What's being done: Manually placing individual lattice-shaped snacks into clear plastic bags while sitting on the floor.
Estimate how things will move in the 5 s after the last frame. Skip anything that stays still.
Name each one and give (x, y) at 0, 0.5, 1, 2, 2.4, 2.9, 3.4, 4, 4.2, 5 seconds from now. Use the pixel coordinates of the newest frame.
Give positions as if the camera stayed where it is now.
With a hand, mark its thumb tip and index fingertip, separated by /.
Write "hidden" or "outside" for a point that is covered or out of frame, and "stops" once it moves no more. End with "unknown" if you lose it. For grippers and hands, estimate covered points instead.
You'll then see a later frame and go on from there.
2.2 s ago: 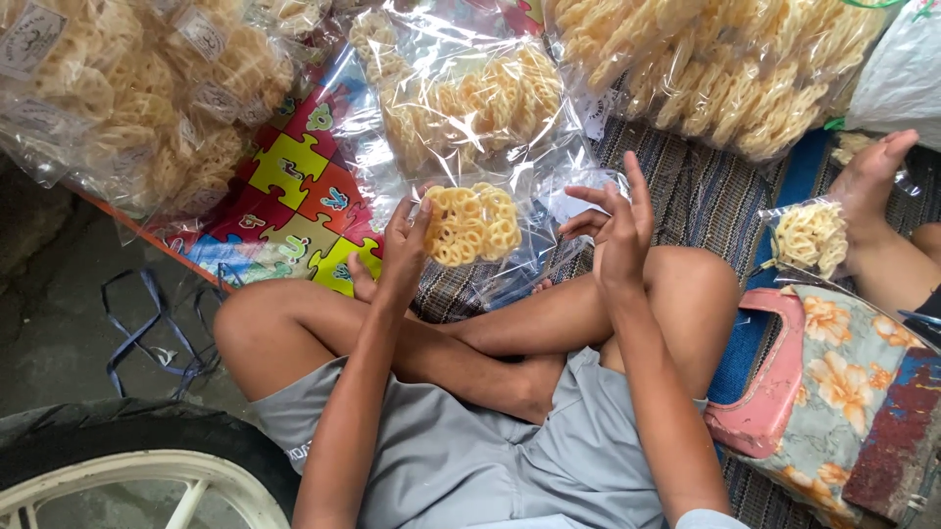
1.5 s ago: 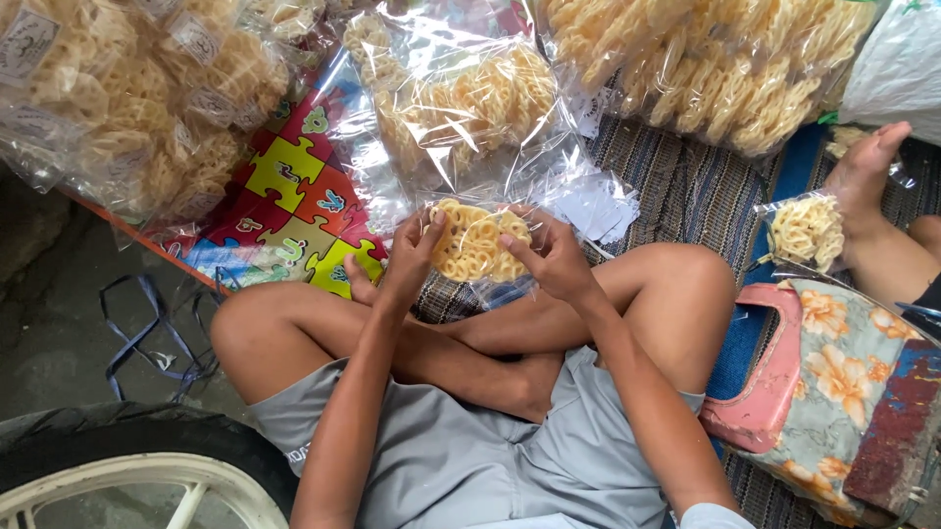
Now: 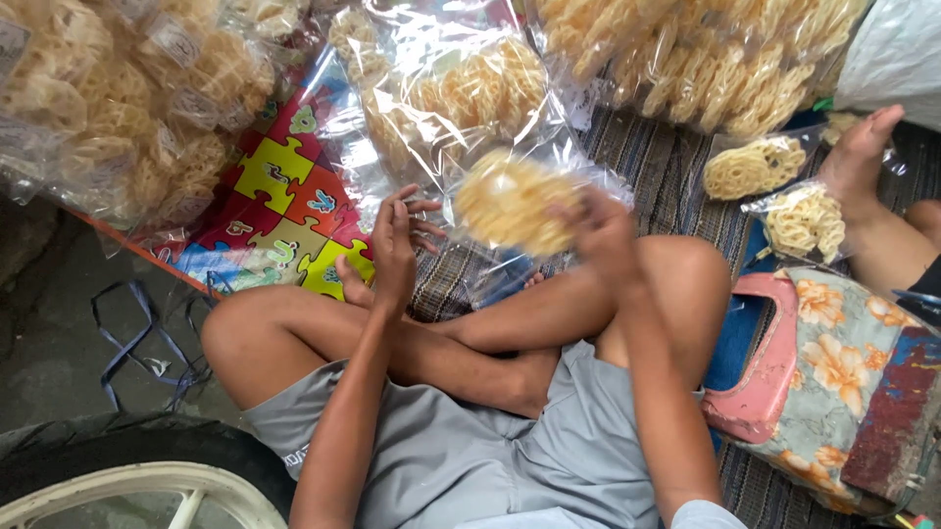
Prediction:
small clear packet of golden lattice crackers: (518, 203) (676, 197) stops
small clear packet of pale lattice crackers: (754, 166) (754, 166) (754, 166) (754, 166) (754, 166) (754, 166) (787, 102) (460, 223) (466, 223) (455, 213)
small clear packet of pale lattice crackers: hidden hidden hidden (830, 89) (744, 153) (661, 146) stops
large clear plastic bag partly filled with cracker packets: (459, 118) (470, 111) (474, 98) (462, 119) (456, 121) (455, 109) (454, 116) (444, 113) stops
left hand: (399, 205)/(414, 189) (415, 202)/(432, 197) (404, 202)/(424, 201) (428, 207)/(437, 201) (420, 210)/(428, 203) (420, 200)/(426, 198) (434, 207)/(435, 199) (466, 237)/(447, 188) (462, 239)/(444, 196) (463, 234)/(436, 184)
right hand: (564, 208)/(567, 195) (772, 166)/(800, 141) (859, 82)/outside (868, 113)/(878, 92) (882, 123)/(878, 108) (771, 189)/(809, 126) (798, 115)/(849, 85) (486, 229)/(491, 205) (482, 235)/(486, 206) (478, 243)/(476, 186)

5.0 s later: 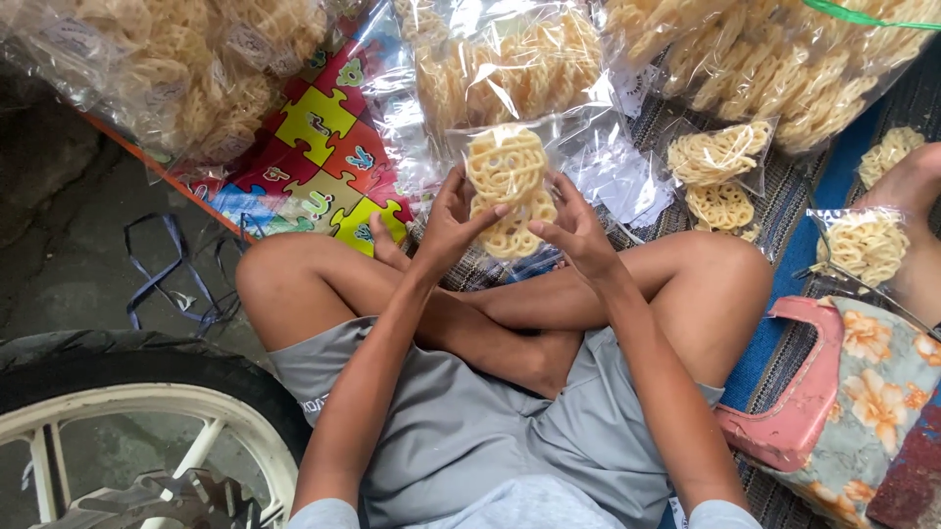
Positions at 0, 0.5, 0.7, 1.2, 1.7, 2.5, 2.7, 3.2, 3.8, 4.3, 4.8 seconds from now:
small clear packet of pale lattice crackers: (510, 193) (512, 195) (529, 180) (527, 191) (533, 176) (614, 268) (568, 255) (557, 215) (468, 124) (513, 154) (485, 106)
large clear plastic bag partly filled with cracker packets: (507, 94) (507, 94) (507, 94) (507, 94) (507, 94) (505, 97) (513, 97) (511, 96) (497, 83) (499, 83) (487, 73)
left hand: (514, 215)/(491, 161) (462, 185)/(465, 149) (476, 186)/(473, 164) (481, 196)/(481, 175) (527, 236)/(538, 221) (515, 226)/(519, 217) (515, 222)/(522, 212) (511, 214)/(523, 209) (485, 200)/(492, 190) (480, 198)/(475, 172) (478, 190)/(480, 173)
right hand: (527, 226)/(531, 168) (557, 203)/(569, 179) (575, 191)/(583, 171) (570, 204)/(557, 177) (517, 249)/(526, 220) (639, 279)/(647, 251) (600, 251)/(597, 243) (568, 233)/(582, 201) (457, 196)/(468, 163) (519, 203)/(523, 197) (470, 136)/(489, 135)

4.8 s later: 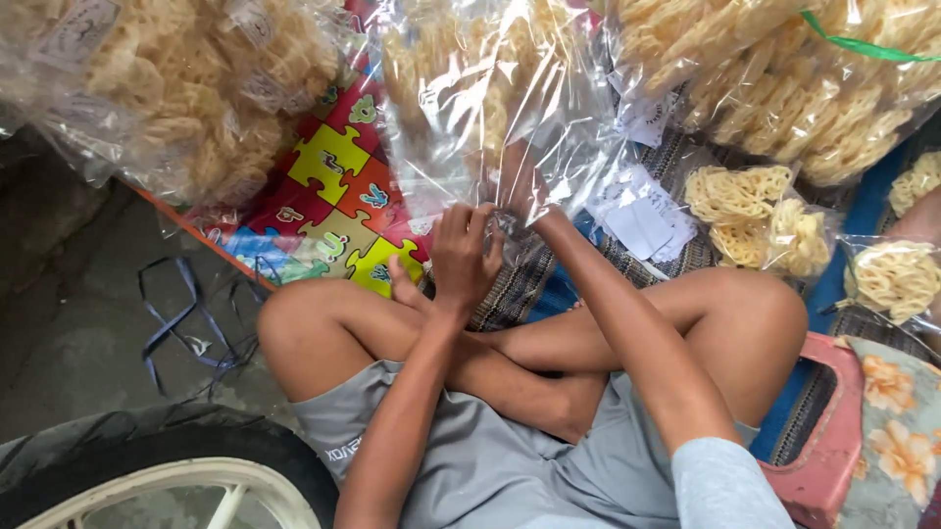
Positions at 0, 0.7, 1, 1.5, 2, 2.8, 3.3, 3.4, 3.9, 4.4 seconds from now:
small clear packet of pale lattice crackers: (494, 125) (530, 250) (547, 248) (544, 261) (541, 261) (572, 223) (543, 210) (540, 213) (540, 200) (539, 168)
left hand: (491, 223)/(494, 207) (488, 239)/(484, 212) (509, 241)/(499, 211) (489, 224)/(507, 222) (490, 224)/(506, 231) (524, 180)/(537, 184) (485, 163)/(502, 162) (483, 168)/(500, 166) (474, 175)/(487, 175) (488, 176)/(492, 187)
right hand: (479, 156)/(498, 153) (559, 266)/(558, 231) (586, 262)/(594, 233) (609, 216)/(594, 215) (610, 218)/(597, 217) (657, 172)/(634, 171) (606, 167)/(586, 172) (606, 171)/(584, 176) (590, 207)/(575, 200) (622, 191)/(630, 145)

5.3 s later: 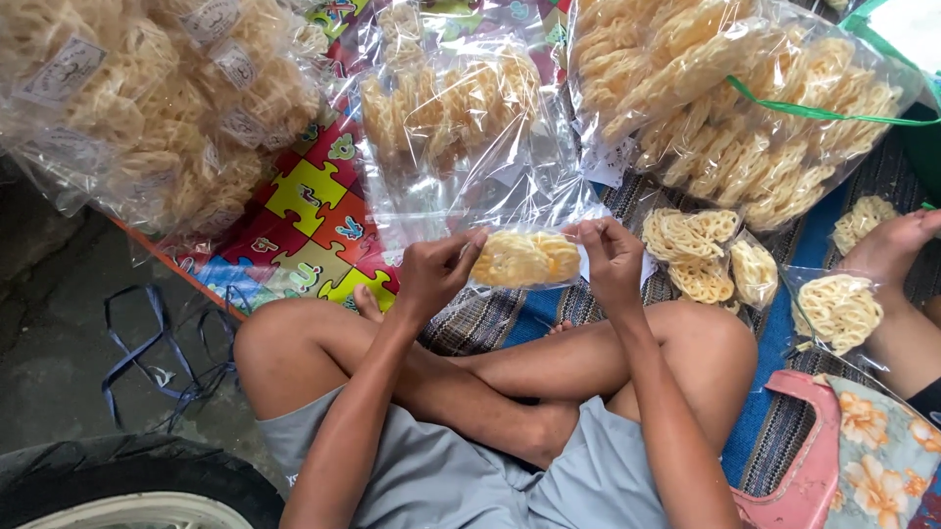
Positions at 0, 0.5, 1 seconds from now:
left hand: (479, 238)/(485, 238) (461, 216)/(480, 214) (461, 217)/(479, 214)
right hand: (582, 223)/(575, 242) (561, 230)/(545, 230) (568, 225)/(550, 227)

